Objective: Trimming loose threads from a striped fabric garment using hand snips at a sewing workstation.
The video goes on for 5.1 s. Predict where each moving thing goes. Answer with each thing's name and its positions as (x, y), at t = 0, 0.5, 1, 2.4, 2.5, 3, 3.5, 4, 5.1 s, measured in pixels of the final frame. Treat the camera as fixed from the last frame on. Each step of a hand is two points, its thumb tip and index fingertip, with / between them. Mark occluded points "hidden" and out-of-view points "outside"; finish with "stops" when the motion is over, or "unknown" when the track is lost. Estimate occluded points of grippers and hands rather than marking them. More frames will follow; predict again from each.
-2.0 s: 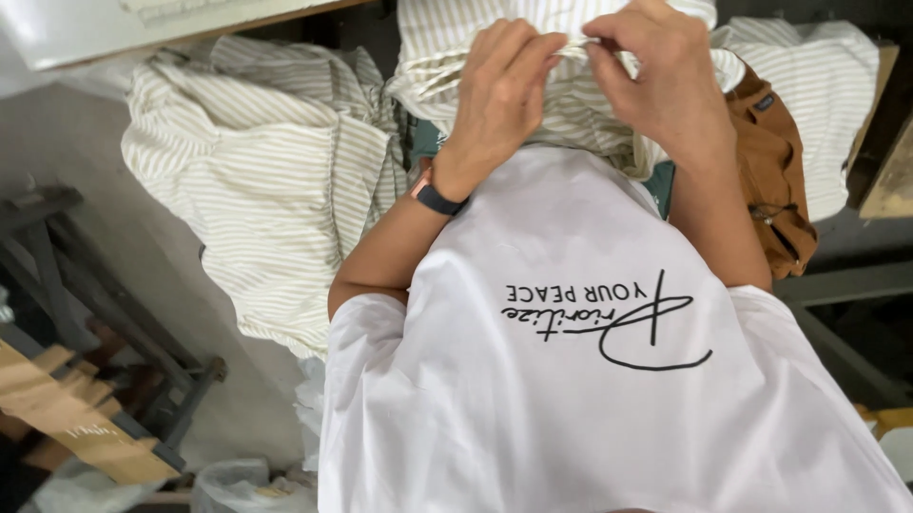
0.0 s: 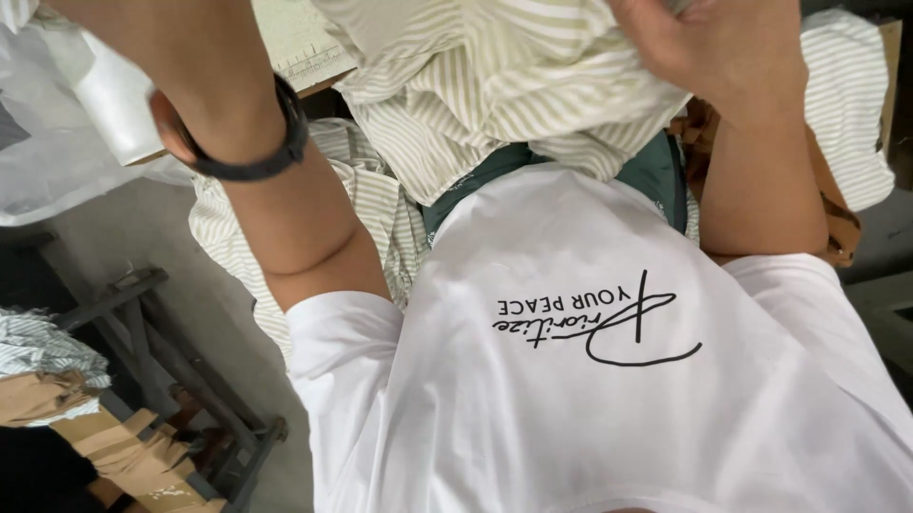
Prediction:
beige and white striped garment: (521, 78) (486, 78) (474, 82) (538, 49) (552, 31) (545, 43) (543, 42) (552, 42) (531, 25)

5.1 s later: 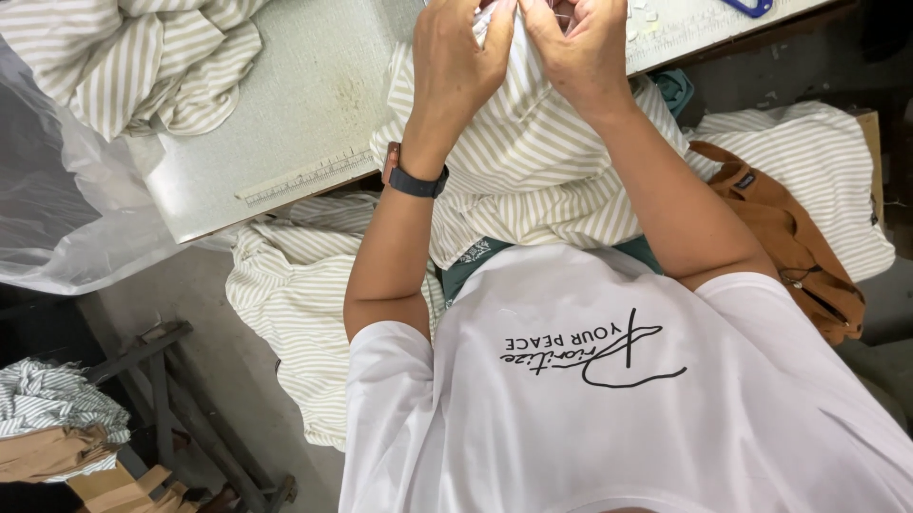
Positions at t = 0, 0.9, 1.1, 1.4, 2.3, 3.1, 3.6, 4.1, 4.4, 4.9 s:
beige and white striped garment: (525, 150) (558, 151) (549, 155) (529, 150) (525, 148) (542, 158) (555, 156) (540, 162) stops
blue thread snips: (745, 6) (648, 130) (636, 145) (625, 141) (613, 138) (626, 137) hidden hidden hidden hidden
left hand: (500, 6)/(497, 3) (548, 47)/(545, 47) (581, 67)/(582, 66) (593, 91)/(597, 84) (609, 116)/(611, 122) (588, 114)/(591, 114) (555, 90)/(553, 100) (540, 76)/(541, 86) (543, 81)/(545, 91) (557, 84)/(560, 90)

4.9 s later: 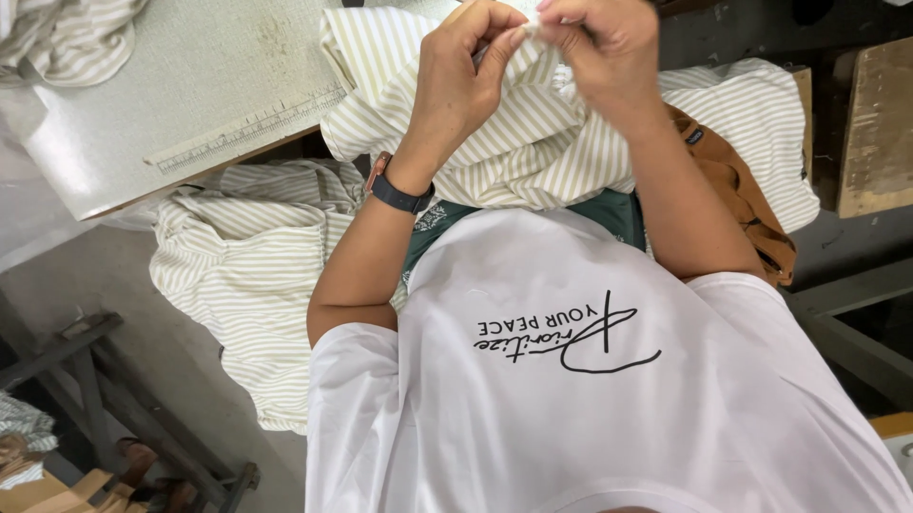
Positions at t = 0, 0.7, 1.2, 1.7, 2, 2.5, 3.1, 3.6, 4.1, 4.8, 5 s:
beige and white striped garment: (506, 121) (495, 123) (502, 143) (494, 147) (494, 150) (504, 152) (531, 155) (539, 142) (533, 145) (528, 145) (524, 147)
blue thread snips: hidden (648, 8) (599, 58) (586, 52) (593, 59) (601, 67) (648, 124) (611, 102) (603, 75) (601, 78) (585, 93)
left hand: (522, 28)/(526, 35) (500, 26)/(507, 39) (536, 43)/(538, 54) (535, 48)/(539, 59) (547, 58)/(547, 71) (559, 68)/(562, 83) (574, 95)/(567, 109) (545, 84)/(551, 91) (543, 84)/(548, 78) (530, 69)/(541, 73) (531, 70)/(539, 80)
right hand: (538, 19)/(543, 24) (657, 2)/(638, 17) (568, 76)/(586, 86) (568, 81)/(592, 102) (566, 84)/(587, 96) (582, 92)/(590, 99) (663, 117)/(627, 133) (617, 116)/(600, 104) (567, 81)/(573, 85) (618, 86)/(583, 72) (592, 108)/(576, 105)

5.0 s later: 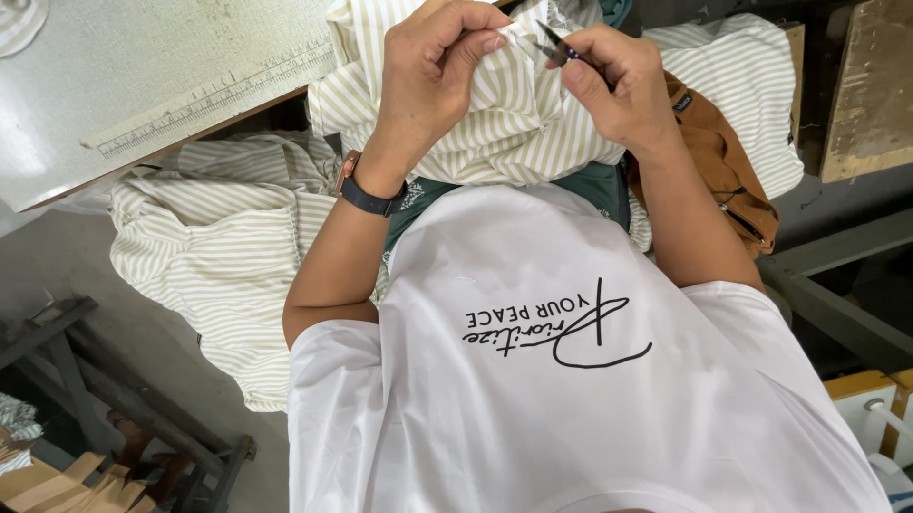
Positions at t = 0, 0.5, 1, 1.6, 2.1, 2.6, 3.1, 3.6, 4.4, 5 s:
beige and white striped garment: (492, 114) (482, 114) (482, 123) (492, 126) (498, 99) (463, 110) (453, 90) (426, 58) (430, 40) (434, 42)
blue thread snips: (562, 50) (544, 53) (549, 55) (548, 55) (580, 0) outside outside stops
left hand: (496, 24)/(506, 36) (489, 28)/(497, 43) (505, 31)/(511, 46) (524, 44)/(524, 56) outside outside outside outside outside outside
right hand: (567, 68)/(551, 64) (536, 65)/(545, 74) (539, 66)/(545, 73) (550, 69)/(568, 89) unknown

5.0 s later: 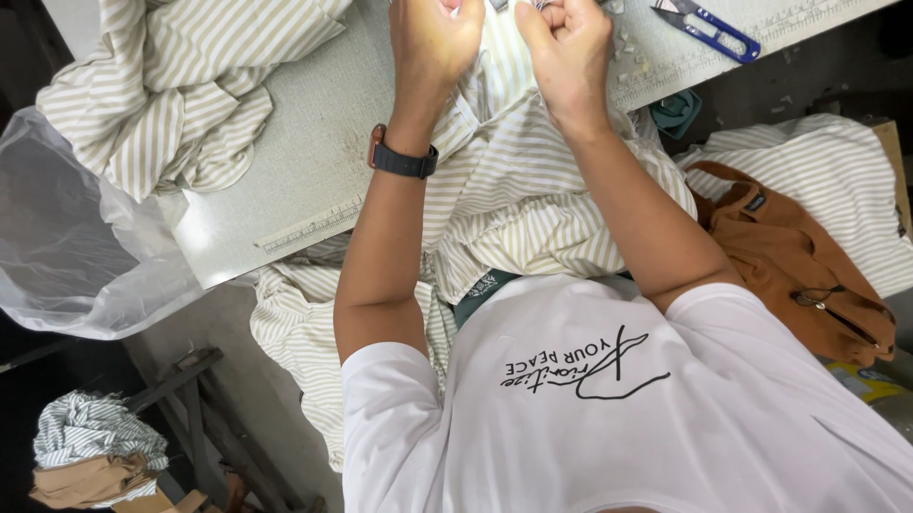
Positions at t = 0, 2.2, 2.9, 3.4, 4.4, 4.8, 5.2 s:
beige and white striped garment: (514, 185) (517, 174) (516, 181) (544, 190) (540, 188) stops
left hand: outside/(444, 12) (399, 48)/(391, 17) (331, 159)/(301, 147) (525, 97)/(525, 98) (522, 93)/(521, 99) (521, 89)/(516, 95) (508, 60)/(499, 59)
right hand: (525, 8)/(548, 37) (551, 62)/(559, 68) (546, 132)/(571, 130) (530, 101)/(553, 117) (530, 104)/(557, 115) (527, 102)/(557, 113) (523, 68)/(546, 89)

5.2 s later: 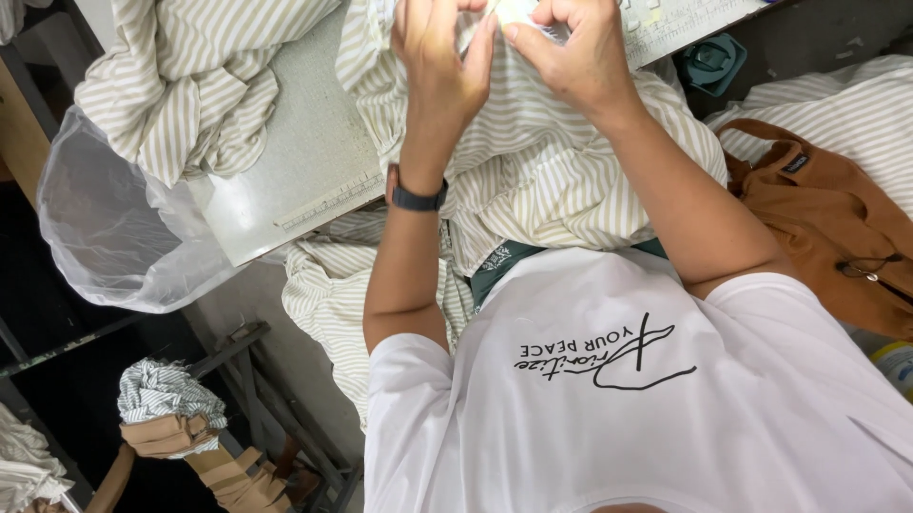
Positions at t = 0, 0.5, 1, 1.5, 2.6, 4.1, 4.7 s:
beige and white striped garment: (528, 150) (534, 135) (503, 141) (505, 128) (519, 139) stops
left hand: (487, 18)/(478, 17) (430, 166)/(417, 163) (248, 143)/(250, 126) (278, 66)/(285, 61) (471, 7)/(476, 15) (503, 53)/(485, 20) (490, 59)/(485, 3)
right hand: (510, 25)/(536, 47) (604, 125)/(613, 104) (610, 145)/(662, 163) (598, 119)/(652, 148) (507, 48)/(535, 57) (519, 25)/(502, 39) outside/(561, 25)

